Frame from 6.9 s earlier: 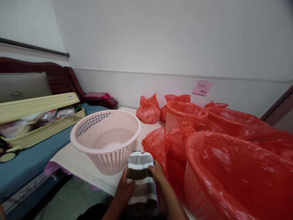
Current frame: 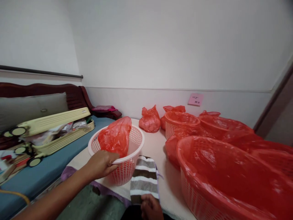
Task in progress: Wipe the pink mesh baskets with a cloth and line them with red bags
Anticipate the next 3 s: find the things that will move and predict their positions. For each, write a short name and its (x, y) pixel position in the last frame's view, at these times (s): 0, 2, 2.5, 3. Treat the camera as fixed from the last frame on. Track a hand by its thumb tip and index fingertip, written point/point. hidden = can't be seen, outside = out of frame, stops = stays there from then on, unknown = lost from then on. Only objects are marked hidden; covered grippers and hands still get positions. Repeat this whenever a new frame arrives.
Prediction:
brown, gray and white striped cloth: (144, 180) (147, 178) (149, 173) (149, 173)
left hand: (120, 161)/(116, 164) (150, 173)/(150, 175) (150, 169)/(150, 169) (147, 170)/(147, 170)
right hand: (143, 195)/(142, 197) (159, 172)/(157, 168) (159, 168)/(155, 166) (161, 168)/(161, 164)

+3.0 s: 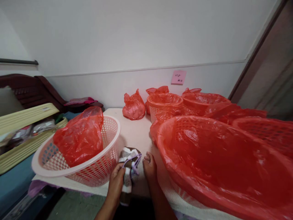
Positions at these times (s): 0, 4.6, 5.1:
brown, gray and white striped cloth: (129, 169) (132, 178) (130, 181)
left hand: (127, 167)/(128, 166) (120, 175)/(120, 175) (114, 172)/(116, 166)
right hand: (144, 158)/(145, 153) (150, 167)/(151, 163) unknown

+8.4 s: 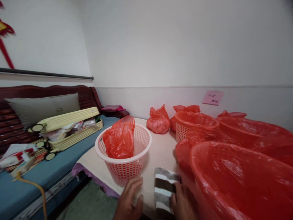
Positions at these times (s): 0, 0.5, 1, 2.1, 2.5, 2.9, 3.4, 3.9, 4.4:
brown, gray and white striped cloth: (165, 191) (157, 203) outside stops
pale pink mesh basket: (125, 156) (123, 159) (137, 169) (130, 166) (130, 174) (130, 174) (130, 174) (130, 174) (137, 177)
red plastic bag: (120, 139) (120, 139) (120, 139) (137, 155) (147, 160) (149, 159) (140, 154) (142, 167) (144, 166)
left hand: (139, 196)/(143, 183) (118, 169)/(119, 168) (131, 188)/(135, 194) (141, 184)/(141, 188) (127, 159)/(131, 157) (131, 152)/(132, 141) (106, 154)/(107, 147) (127, 147)/(134, 134) (139, 134)/(138, 131)

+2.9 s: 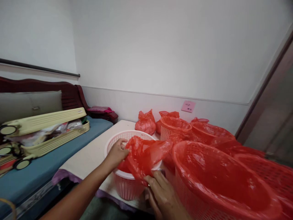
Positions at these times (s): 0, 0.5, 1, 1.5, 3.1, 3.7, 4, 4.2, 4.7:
pale pink mesh basket: (132, 167) (132, 167) (132, 167) (135, 171) (130, 166) (131, 168) (129, 170) (125, 178) (124, 184)
red plastic bag: (144, 156) (137, 152) (140, 163) (139, 162) (134, 154) (135, 155) (132, 164) (128, 175) (126, 181)
left hand: (130, 151)/(129, 142) (108, 154)/(107, 148) (129, 146)/(134, 136) (135, 136)/(133, 133) unknown
right hand: (155, 188)/(143, 177) (162, 170)/(158, 172) (152, 189)/(147, 194) (158, 196)/(154, 201) (149, 184)/(139, 175) (154, 184)/(145, 174) (161, 190)/(152, 175) (163, 184)/(159, 171) (154, 168)/(155, 165)

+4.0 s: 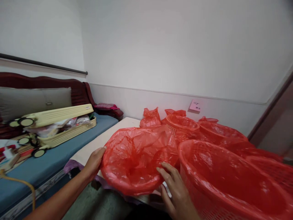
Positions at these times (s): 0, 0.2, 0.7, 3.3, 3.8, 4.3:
pale pink mesh basket: (135, 164) (131, 171) (129, 176) (125, 178) (121, 181) (122, 178)
red plastic bag: (137, 159) (133, 169) (131, 174) hidden hidden hidden
left hand: (108, 147)/(110, 154) (101, 158)/(106, 162) (96, 176)/(102, 173) unknown
right hand: (166, 184)/(158, 170) (168, 179)/(165, 166) (160, 163)/(160, 161) (159, 173)/(158, 171) (157, 177)/(154, 173) (158, 174)/(155, 168)

